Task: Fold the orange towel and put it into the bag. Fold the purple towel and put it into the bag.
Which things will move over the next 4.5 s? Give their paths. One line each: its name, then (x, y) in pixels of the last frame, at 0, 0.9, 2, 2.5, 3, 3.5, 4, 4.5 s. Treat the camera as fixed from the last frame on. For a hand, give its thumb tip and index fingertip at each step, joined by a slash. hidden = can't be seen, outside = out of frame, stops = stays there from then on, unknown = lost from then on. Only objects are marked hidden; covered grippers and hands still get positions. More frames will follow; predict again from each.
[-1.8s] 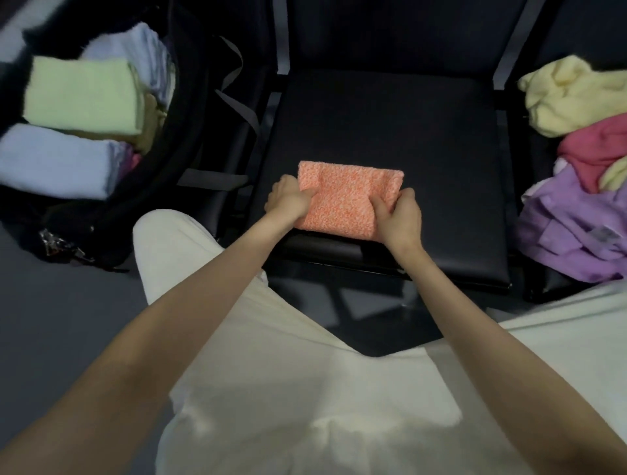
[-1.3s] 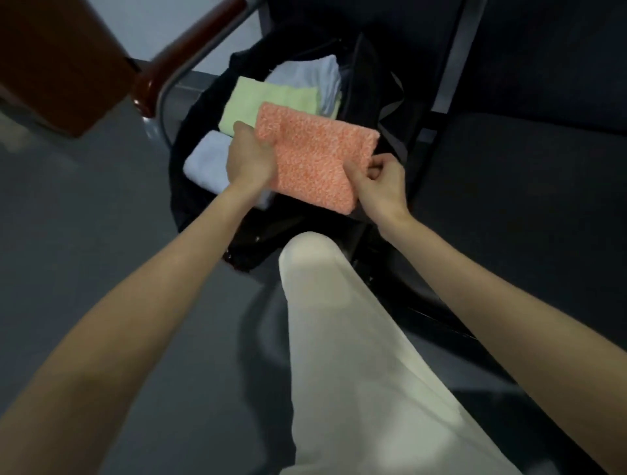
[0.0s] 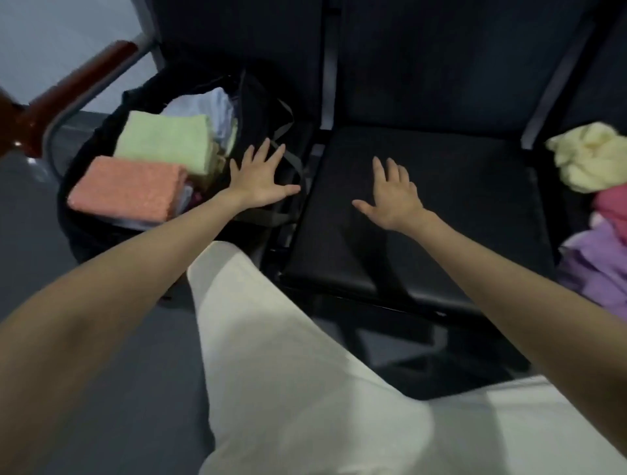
purple towel: (607, 262) outside outside (479, 255) (465, 255) (482, 257) (572, 220) (622, 223)
left hand: (298, 185)/(282, 143) (617, 279)/outside (427, 176)/(436, 175) (350, 224)/(358, 221) (339, 242)/(324, 239) (353, 225)/(341, 226) (354, 120)/(360, 115) (421, 135)/(421, 136)
right hand: (354, 198)/(379, 154) outside (508, 197)/(509, 200) (442, 248)/(440, 240) (424, 232)/(415, 220) (432, 246)/(441, 251) (462, 200)/(466, 200) (504, 196)/(510, 208)

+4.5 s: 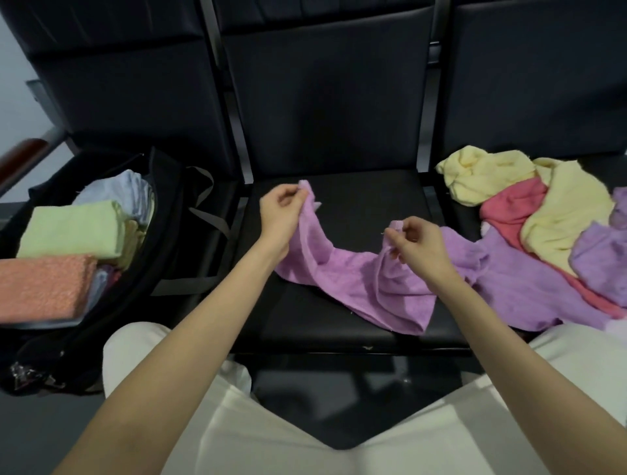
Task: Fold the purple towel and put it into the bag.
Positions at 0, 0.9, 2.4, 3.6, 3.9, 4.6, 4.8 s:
purple towel: (372, 279) (382, 286) (390, 271) (307, 235) (312, 210) (327, 238) (324, 265)
left hand: (303, 190)/(305, 190) (348, 264)/(333, 247) (326, 280)/(323, 283) (133, 128)/(120, 117) (158, 94)/(179, 89) (221, 244)/(233, 246) (227, 302)/(236, 306)
right hand: (388, 229)/(395, 240) (368, 258)/(364, 230) (434, 228)/(434, 226) (475, 137)/(473, 128) (451, 115)/(445, 109) (426, 250)/(421, 244) (406, 302)/(405, 298)

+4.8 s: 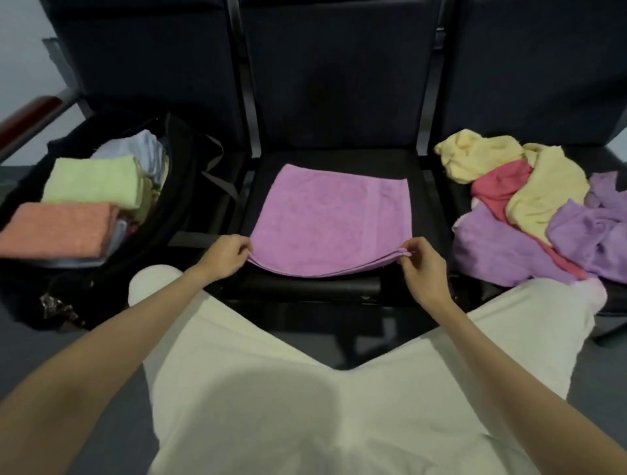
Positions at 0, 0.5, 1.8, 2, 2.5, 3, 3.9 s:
purple towel: (331, 221) (332, 223) (336, 219) (347, 228) (323, 228) (313, 235) (320, 238)
left hand: (240, 252)/(248, 257) (311, 273)/(307, 265) (379, 264)/(379, 261) (386, 271)/(387, 266) (307, 262)/(304, 256) (271, 275)/(268, 282) (284, 284)/(276, 287)
right hand: (402, 255)/(402, 251) (402, 266)/(402, 260) (413, 192)/(415, 191) (421, 186)/(422, 183) (342, 160)/(343, 162) (300, 188)/(298, 191) (355, 283)/(361, 290)

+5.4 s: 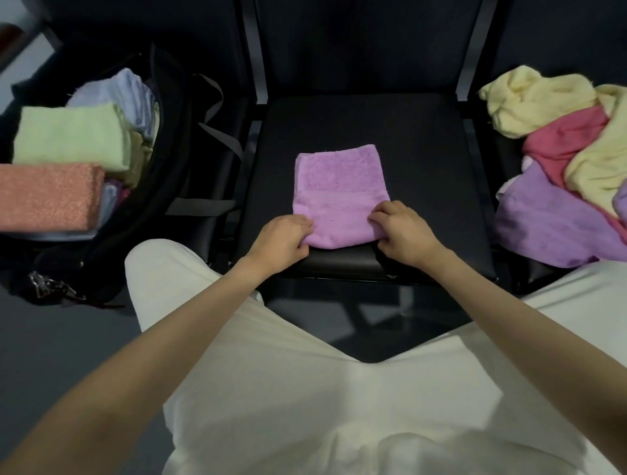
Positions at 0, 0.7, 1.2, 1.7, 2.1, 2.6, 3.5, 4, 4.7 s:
purple towel: (339, 199) (338, 214) (335, 218) (249, 177) (91, 83) (97, 84) (102, 91) stops
purple towel: (621, 201) (621, 201) (621, 201) (621, 201) (621, 201) (621, 201) (621, 201) (621, 201) outside
left hand: (301, 246)/(300, 244) (301, 184)/(294, 177) (311, 217)/(288, 226) (210, 170)/(196, 173) (34, 77)/(20, 80) (58, 81)/(51, 88) (167, 94)/(146, 64) (372, 151)/(364, 121) (567, 182)/(584, 153)
right hand: (383, 240)/(373, 220) (380, 185)/(382, 183) (367, 211)/(384, 219) (273, 160)/(287, 163) (112, 68)/(126, 64) (111, 75)/(118, 68) (228, 103)/(241, 69) (455, 166)/(479, 143) outside

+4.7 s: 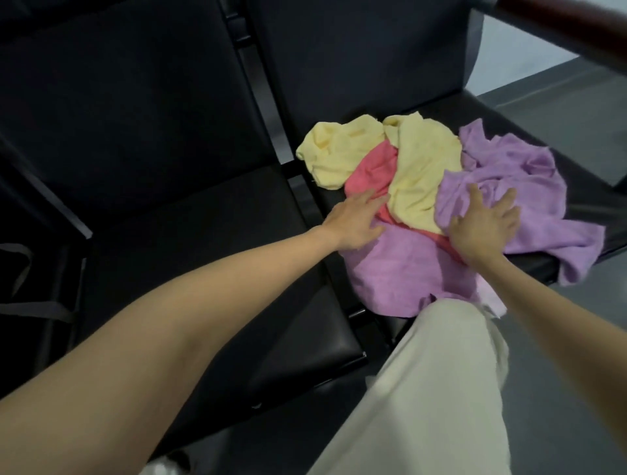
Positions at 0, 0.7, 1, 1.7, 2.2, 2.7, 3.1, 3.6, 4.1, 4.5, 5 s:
purple towel: (514, 196) (463, 203) (370, 237) (230, 326) (238, 326) (244, 322) (217, 319) (217, 324) (206, 328) (102, 309) outside
left hand: (383, 225)/(386, 190) (387, 222)/(387, 187) (304, 225)/(316, 202) (65, 330)/(76, 333) (168, 332)/(165, 315) (181, 288)/(185, 291) (89, 296)/(99, 295) (77, 314)/(84, 313) (43, 317)/(49, 314) outside outside
right hand: (462, 211)/(473, 186) (415, 191)/(410, 181) (323, 198)/(323, 187) (255, 310)/(252, 298) (260, 320)/(255, 313) (314, 312)/(304, 295) (315, 294)/(315, 295) (291, 335)/(284, 343) (282, 349)/(285, 349) (221, 246)/(228, 252) (87, 141)/(80, 133)

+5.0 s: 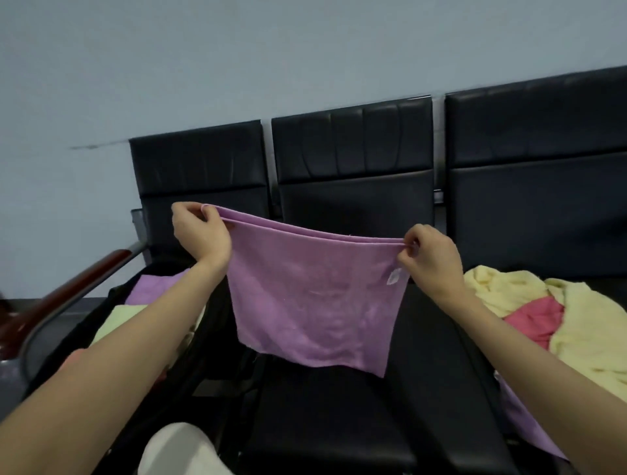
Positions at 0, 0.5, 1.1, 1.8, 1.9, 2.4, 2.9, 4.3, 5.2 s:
purple towel: (315, 296) (334, 309) (362, 272) (359, 363) (360, 362) (356, 353) (355, 351) (330, 370) (338, 373)
left hand: (199, 205)/(198, 205) (229, 222)/(234, 223) (270, 242)/(277, 243) (264, 412)/(266, 414) (285, 408)/(286, 407) (411, 424)/(411, 412) (407, 393)/(403, 398) (287, 406)/(284, 405) (303, 429)/(288, 437)
right hand: (408, 248)/(407, 244) (419, 238)/(416, 234) (455, 259)/(450, 250) (446, 442)/(433, 436) (439, 439)/(431, 435) (435, 419)/(437, 399) (436, 342)/(439, 353) (334, 304)/(333, 308) (369, 437)/(389, 437)

